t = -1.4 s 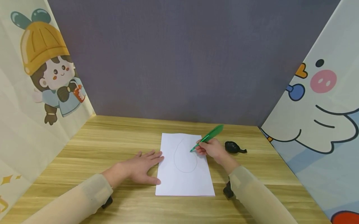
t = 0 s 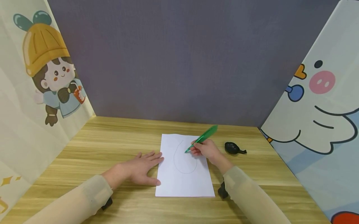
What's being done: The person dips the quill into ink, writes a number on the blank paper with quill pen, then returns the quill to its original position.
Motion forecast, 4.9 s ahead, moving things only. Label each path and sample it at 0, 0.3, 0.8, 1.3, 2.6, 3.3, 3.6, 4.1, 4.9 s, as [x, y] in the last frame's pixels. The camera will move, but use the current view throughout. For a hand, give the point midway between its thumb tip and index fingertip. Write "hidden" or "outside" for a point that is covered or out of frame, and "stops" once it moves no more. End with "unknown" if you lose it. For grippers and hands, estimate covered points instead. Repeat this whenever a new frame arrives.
green quill pen: [203, 138] [202, 138] [200, 138] [198, 139] [194, 141] [192, 143] [192, 144] [192, 145] [207, 146]
right hand: [194, 145] [193, 145] [192, 145] [190, 146] [185, 149] [184, 152] [184, 153] [184, 153] [199, 153]

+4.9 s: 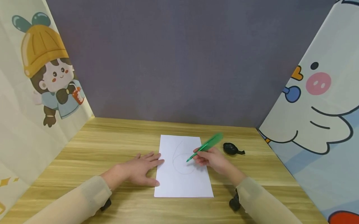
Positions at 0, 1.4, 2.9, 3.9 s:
green quill pen: [205, 147] [230, 146] [232, 158] hidden
right hand: [198, 154] [220, 148] [235, 150] unknown

